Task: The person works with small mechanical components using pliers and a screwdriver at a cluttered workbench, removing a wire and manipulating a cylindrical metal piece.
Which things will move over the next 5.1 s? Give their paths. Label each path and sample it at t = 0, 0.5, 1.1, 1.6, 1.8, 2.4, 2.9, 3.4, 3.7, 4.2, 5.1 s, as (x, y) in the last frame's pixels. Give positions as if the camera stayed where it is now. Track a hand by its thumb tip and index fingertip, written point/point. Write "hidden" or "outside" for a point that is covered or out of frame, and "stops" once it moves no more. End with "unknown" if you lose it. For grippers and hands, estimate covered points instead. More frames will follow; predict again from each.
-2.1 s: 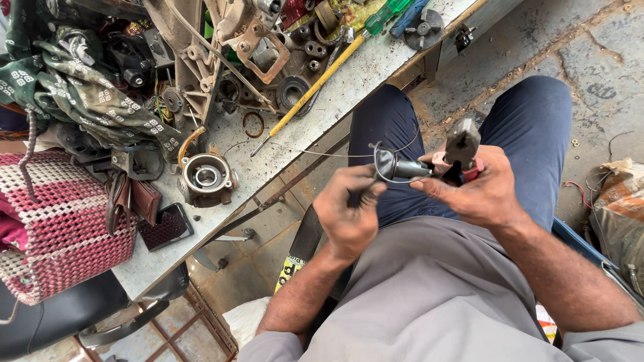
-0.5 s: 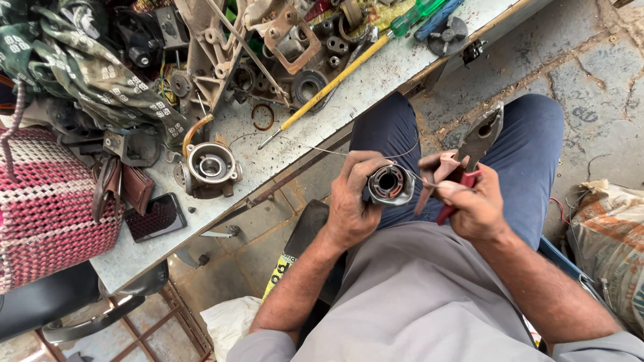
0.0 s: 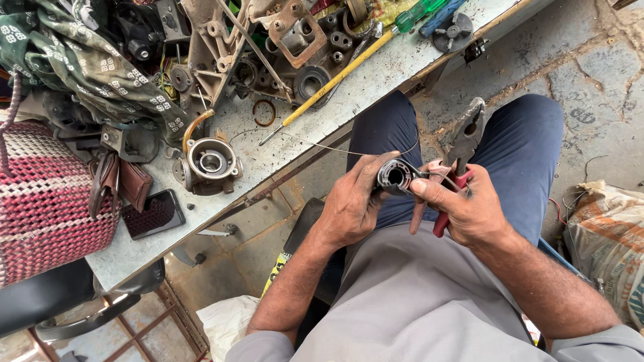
red-handled pliers: (457, 156) (452, 168) (434, 171) (434, 190) (430, 187) (425, 182) (432, 186) (433, 172) (436, 170) (438, 167) (445, 159)
dark cylindrical metal carburetor slide: (393, 176) (392, 169) (383, 164) (373, 171) (370, 175) (364, 177) (367, 184) (373, 170) (375, 167) (373, 167) (378, 154)
torn black rubber diaphragm ring: (418, 173) (440, 207) (418, 204) hidden hidden hidden hidden hidden hidden hidden (381, 148)
left hand: (388, 188)/(392, 152) (386, 176)/(382, 154) (379, 188)/(388, 154) (371, 187)/(374, 151) (366, 185)/(372, 153) (369, 182)/(363, 158) (374, 188)/(362, 163) (370, 164)/(360, 161) (370, 155)/(363, 161) (371, 167)/(366, 158) (390, 166)/(374, 162)
right hand: (417, 185)/(417, 188) (406, 187)/(409, 183) (397, 184)/(404, 179) (436, 201)/(422, 175) (462, 196)/(440, 161) (454, 192)/(438, 159) (459, 187)/(450, 157) (461, 175)/(451, 154) (464, 173)/(457, 148) (462, 160)/(463, 142) (461, 141)/(475, 129)

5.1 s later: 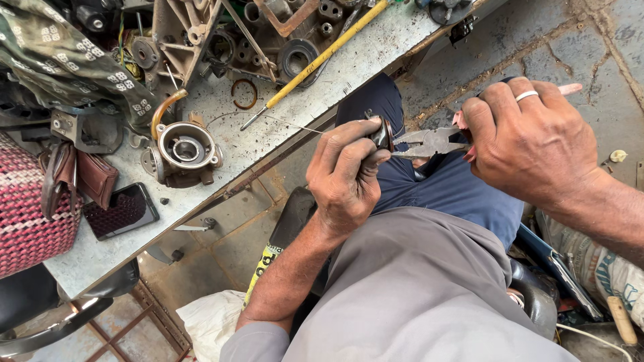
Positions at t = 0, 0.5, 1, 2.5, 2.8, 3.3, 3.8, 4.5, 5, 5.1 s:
red-handled pliers: (448, 141) (454, 138) (451, 128) (464, 134) (468, 137) (491, 143) (494, 149) (604, 121) (620, 150) (618, 129)
dark cylindrical metal carburetor slide: (380, 136) (381, 125) (373, 124) (390, 125) (394, 128) (410, 141) (423, 159) (545, 94) (589, 105) (580, 110)
torn black rubber diaphragm ring: (383, 129) (375, 115) (383, 121) (387, 118) (390, 115) (403, 130) (413, 131) (432, 132) hidden hidden
left hand: (393, 149)/(376, 145) (393, 141)/(373, 138) (399, 150)/(379, 144) (413, 146)/(388, 126) (400, 124)/(387, 127) (403, 141)/(391, 145) (425, 141)/(407, 156) (420, 157)/(410, 152) outside outside
right hand: (465, 121)/(480, 107) (475, 131)/(484, 113) (473, 120)/(478, 102) (489, 112)/(505, 109) (490, 115)/(510, 107) (510, 116)/(530, 109) (514, 116)/(534, 110) (641, 111)/(643, 110) (625, 171)/outside (612, 161)/outside

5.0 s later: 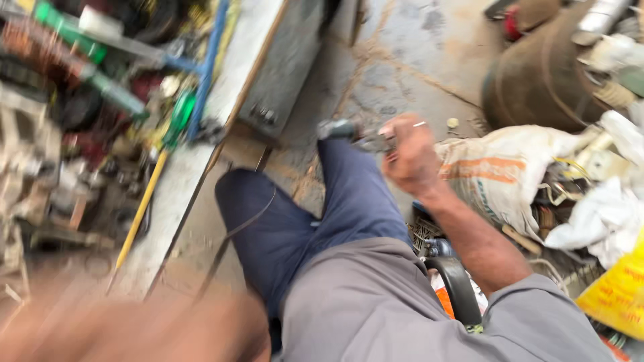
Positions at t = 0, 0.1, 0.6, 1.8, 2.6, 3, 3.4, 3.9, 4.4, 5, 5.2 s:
red-handled pliers: (376, 143) (367, 131) (369, 170) (334, 200) (343, 166) (290, 187) (250, 176) (279, 183) (262, 155) (239, 180) (287, 167)
dark cylindrical metal carburetor slide: (338, 130) (336, 136) (325, 166) (288, 214) (221, 220) (179, 198) (183, 202) (182, 203) (181, 203) (186, 193) (184, 197)
left hand: (352, 186)/(327, 138) (449, 110)/(436, 43) (292, 179)/(267, 135) (294, 223)/(279, 205) (234, 214)/(203, 206) (201, 200)/(151, 196) (202, 208)/(139, 206) (200, 211)/(146, 216) (202, 202)/(156, 201) (201, 192)/(175, 203) (202, 196)/(166, 201)
right hand: (393, 150)/(386, 127) (384, 148)/(379, 124) (383, 172)/(383, 153) (352, 194)/(328, 178) (344, 197)/(335, 174) (287, 200)/(269, 169) (264, 181)/(231, 151) (246, 186)/(206, 157) (261, 210)/(257, 177) (263, 182)/(231, 177) (267, 175)/(254, 128)

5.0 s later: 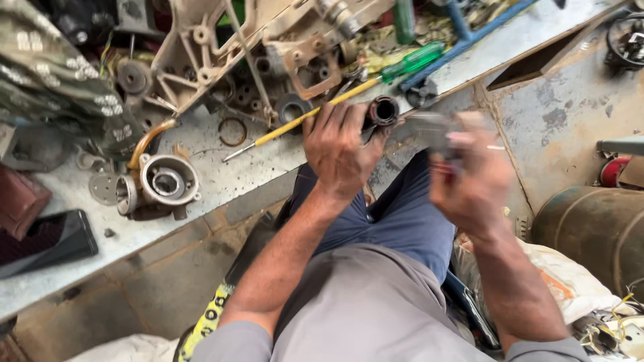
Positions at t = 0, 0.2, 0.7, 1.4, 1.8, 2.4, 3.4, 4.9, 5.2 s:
red-handled pliers: (443, 141) (522, 170) (549, 178) (448, 143) (449, 170) (462, 165) (467, 128) (405, 135) (401, 132)
dark cylindrical metal carburetor slide: (382, 112) (382, 114) (389, 109) (385, 108) (372, 119) (370, 124) (365, 115) stops
left hand: (395, 121)/(366, 112) (395, 126)/(366, 104) (389, 126)/(359, 77) (387, 127)/(367, 93) (378, 139)/(364, 103) (375, 142)/(364, 120) (368, 136)/(359, 116) (370, 134)/(357, 114) (367, 133)/(359, 121)
right hand: (445, 156)/(462, 137) (473, 158)/(546, 119) (453, 162)/(507, 121) (437, 156)/(468, 114) (429, 208)/(439, 164) (453, 146)/(465, 131) (470, 152)/(476, 137) (413, 169)/(422, 144) (417, 164)/(417, 145)

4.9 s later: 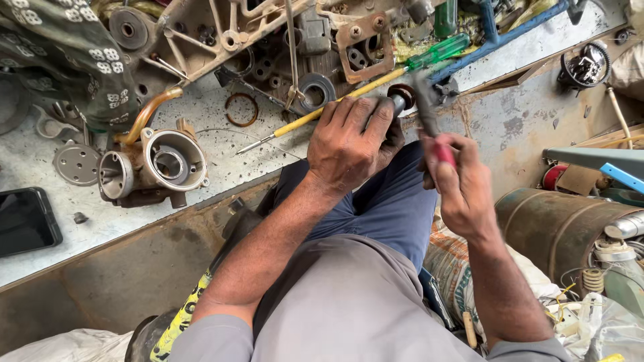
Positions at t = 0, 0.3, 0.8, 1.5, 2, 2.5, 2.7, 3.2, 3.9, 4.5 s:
red-handled pliers: (431, 126) (426, 123) (469, 148) (425, 130) (516, 175) (448, 149) (439, 149) (500, 169) (499, 161) (483, 132)
dark cylindrical metal carburetor slide: (397, 101) (392, 98) (402, 95) (393, 95) (394, 88) (398, 96) (403, 101) (409, 111) (409, 115) (408, 110)
left hand: (398, 121)/(390, 97) (393, 119)/(388, 104) (394, 111)/(391, 93) (391, 110)/(391, 98) (386, 109)/(387, 102) (383, 117)/(386, 104) (377, 116)/(386, 100) (375, 108)/(401, 98) (372, 113)/(402, 101) (372, 112)/(400, 102)
right hand: (437, 163)/(444, 137) (441, 158)/(438, 138) (478, 179)/(473, 149) (443, 171)/(435, 154) (512, 191)/(477, 167) (455, 173)/(447, 149) (442, 179)/(442, 150) (479, 168)/(522, 151) (517, 156)/(528, 165) (492, 141)/(508, 127)

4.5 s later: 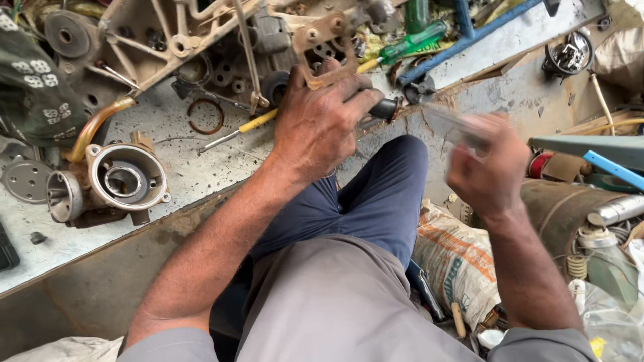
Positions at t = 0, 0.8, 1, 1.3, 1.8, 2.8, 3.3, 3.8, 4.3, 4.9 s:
red-handled pliers: (463, 129) (425, 140) (472, 148) (522, 184) (441, 145) (503, 160) (461, 164) (418, 128) (507, 152) (472, 186)
dark cylindrical metal carburetor slide: (385, 109) (386, 106) (385, 115) (382, 105) (375, 98) (371, 101) (381, 98) (380, 100) (379, 96) (380, 102)
left hand: (349, 112)/(376, 100) (364, 123)/(377, 101) (351, 120)/(373, 110) (350, 118)/(372, 100) (346, 118)/(359, 65) (363, 119)/(360, 73) (368, 118)/(374, 95) (362, 120)/(371, 102) (353, 115)/(368, 101) (357, 117)/(367, 99)
right hand: (473, 137)/(487, 123) (430, 165)/(451, 128) (468, 164)/(502, 136) (483, 163)/(535, 149) (450, 148)/(462, 130) (458, 163)/(489, 148) (440, 147)/(470, 135) (436, 154)/(450, 135) (472, 169)/(494, 145) (458, 163)/(477, 148)

